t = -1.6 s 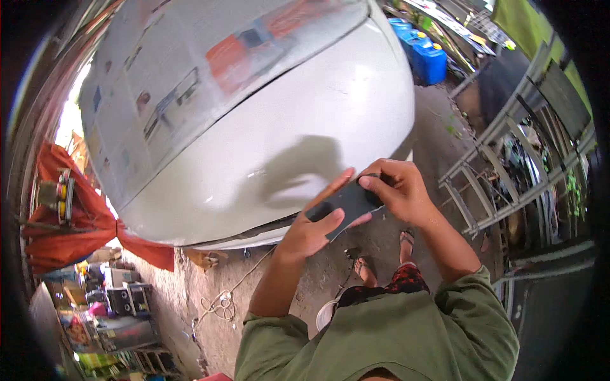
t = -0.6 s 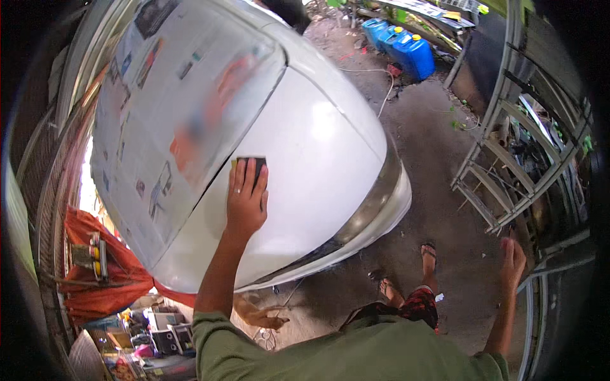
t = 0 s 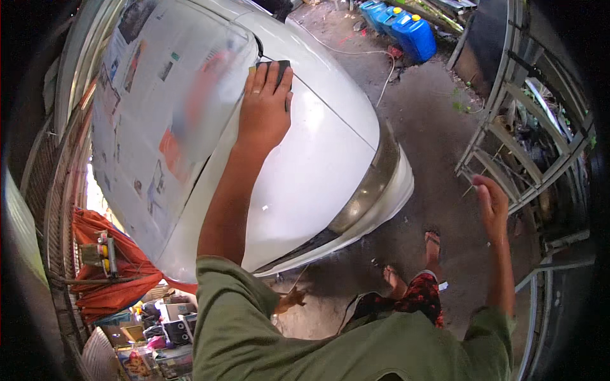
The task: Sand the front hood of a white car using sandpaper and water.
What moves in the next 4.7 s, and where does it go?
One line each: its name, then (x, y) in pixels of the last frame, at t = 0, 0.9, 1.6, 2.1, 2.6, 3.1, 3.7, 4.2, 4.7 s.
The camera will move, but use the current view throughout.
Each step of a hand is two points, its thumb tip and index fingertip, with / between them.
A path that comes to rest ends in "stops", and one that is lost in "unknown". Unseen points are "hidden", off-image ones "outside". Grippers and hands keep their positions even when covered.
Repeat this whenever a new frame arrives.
black sandpaper wrapped around a yellow block: (272, 76) (274, 104) (264, 102) (251, 130) (211, 195) (203, 204) (334, 253) (353, 317) (407, 319)
left hand: (286, 105)/(286, 80) (285, 125)/(281, 101) (277, 135)/(274, 110) (264, 156)/(259, 133) (230, 197)/(219, 179) (215, 206)/(203, 197) (325, 254)/(329, 240) (349, 317)/(354, 305) (380, 353)/(381, 352)
right hand: (486, 196)/(482, 190) (479, 214)/(474, 210) (448, 188)/(443, 183) (466, 196)/(460, 187) (476, 190)/(471, 179) (520, 164)/(510, 144) (333, 234)/(336, 227) (345, 312)/(344, 303) (406, 319)/(401, 307)

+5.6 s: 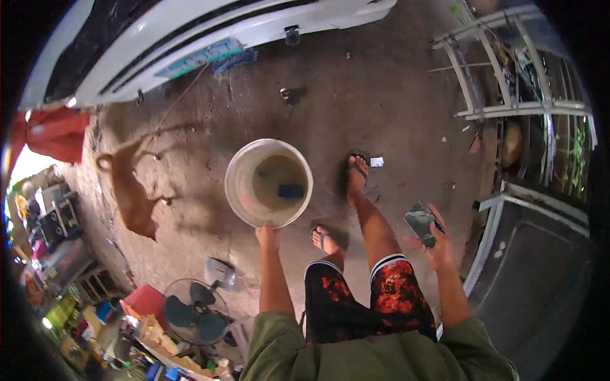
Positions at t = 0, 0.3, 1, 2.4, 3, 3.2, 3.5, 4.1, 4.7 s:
black sandpaper wrapped around a yellow block: (423, 224) (436, 229) (425, 195) (416, 110) hidden hidden hidden hidden hidden
white plastic bucket: (269, 184) (301, 153) (378, 109) stops
left hand: (264, 224)/(258, 216) (277, 187)/(268, 179) (342, 143)/(336, 137) (398, 58)/(401, 64) unknown
right hand: (429, 222)/(423, 204) (451, 231)/(445, 214) (437, 198)/(426, 186) (415, 118)/(424, 110) unknown

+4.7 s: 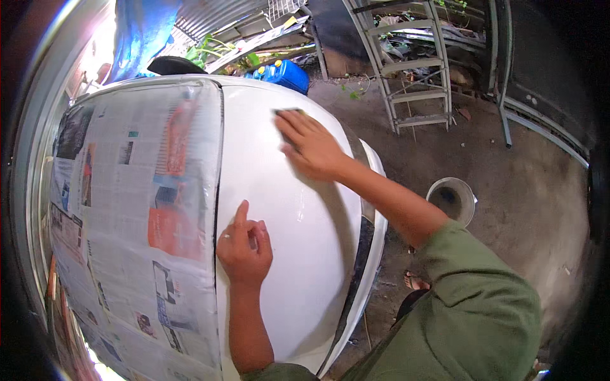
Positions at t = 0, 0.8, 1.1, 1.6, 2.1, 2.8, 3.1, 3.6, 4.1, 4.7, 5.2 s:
black sandpaper wrapped around a yellow block: (291, 124) (293, 135) (277, 123) (323, 189) (342, 174) (346, 191) (352, 140) (345, 183) (350, 232) (348, 235) (354, 220)
left hand: (260, 221)/(247, 199) (262, 222)/(249, 199) (264, 223)/(250, 199) (265, 221)/(252, 197) (254, 225)/(245, 211) (247, 221)/(226, 200) (245, 215)/(227, 192) (241, 211)/(220, 188) (242, 213)/(215, 189) (238, 216)/(213, 193) (244, 215)/(216, 190)
right hand: (280, 141)/(276, 112) (282, 151)/(278, 122) (271, 151)/(266, 121) (305, 206)/(302, 170) (332, 188)/(340, 158) (331, 213)/(343, 185) (338, 167)/(346, 147) (335, 211)/(346, 183) (335, 250)/(349, 224) (335, 246)/(349, 219) (337, 245)/(351, 217)

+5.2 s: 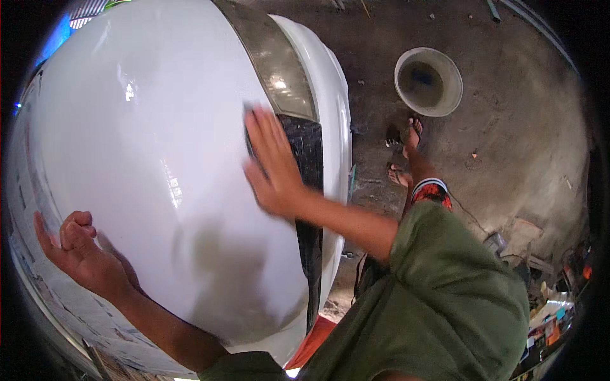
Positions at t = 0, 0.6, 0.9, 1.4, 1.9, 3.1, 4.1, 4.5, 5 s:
black sandpaper wrapped around a yellow block: (256, 131) (249, 173) (201, 38) (207, 80) (227, 91) (213, 1) (172, 98) (177, 83) (143, 63)
left hand: (71, 225)/(44, 214) (70, 223)/(46, 214) (77, 219)/(54, 207) (77, 230)/(58, 211) (78, 232)/(59, 212) (95, 226)/(65, 203) (93, 233)/(65, 213) (95, 235)/(70, 213) (101, 232)/(71, 213)
right hand: (245, 178)/(250, 128) (233, 190)/(229, 141) (193, 77)/(198, 37) (205, 103)/(199, 60) (220, 114)/(215, 65) (191, 14)/(210, 3) (157, 98)/(174, 47) (154, 100)/(166, 43) (132, 92)/(131, 40)

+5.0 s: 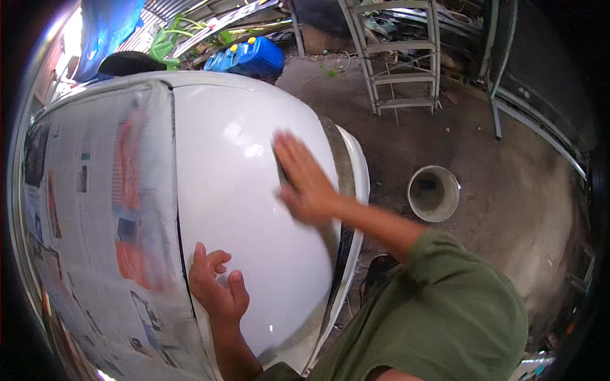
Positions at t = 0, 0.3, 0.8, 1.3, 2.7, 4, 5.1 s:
black sandpaper wrapped around a yellow block: (284, 160) (308, 185) (274, 185) (231, 156) (217, 302) (232, 323) (244, 360)
left hand: (235, 268)/(200, 242) (237, 269)/(201, 243) (242, 273)/(203, 245) (211, 318)/(166, 295) outside outside outside
right hand: (272, 178)/(274, 131) (294, 193)/(292, 149) (268, 209)/(262, 159) (229, 196)/(220, 146) (225, 320)/(205, 302) (234, 343)/(220, 324) (263, 359)/(240, 367)

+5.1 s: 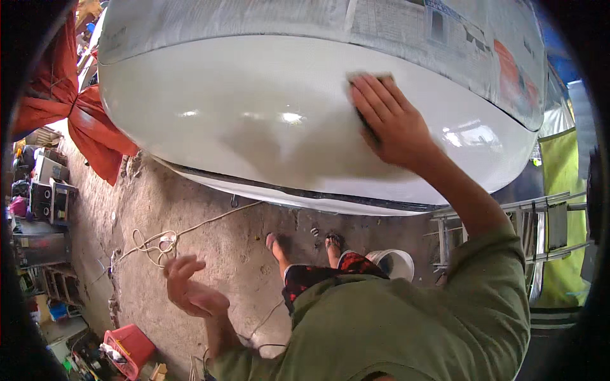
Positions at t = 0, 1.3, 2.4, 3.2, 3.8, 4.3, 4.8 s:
black sandpaper wrapped around a yellow block: (370, 102) (364, 138) (226, 123) (297, 116) (180, 115) (193, 133) (244, 148)
left hand: (203, 305)/(196, 272) (224, 321)/(223, 307) (248, 292)/(237, 281) (231, 301)/(220, 289) (249, 320)/(242, 313) (260, 335)/(258, 331) (261, 342)/(262, 337)
right hand: (357, 128)/(349, 90) (340, 154)/(327, 121) (244, 142)/(222, 119) (288, 144)/(271, 115) (198, 134)/(174, 120) (212, 150)/(190, 140) (250, 161)/(227, 147)

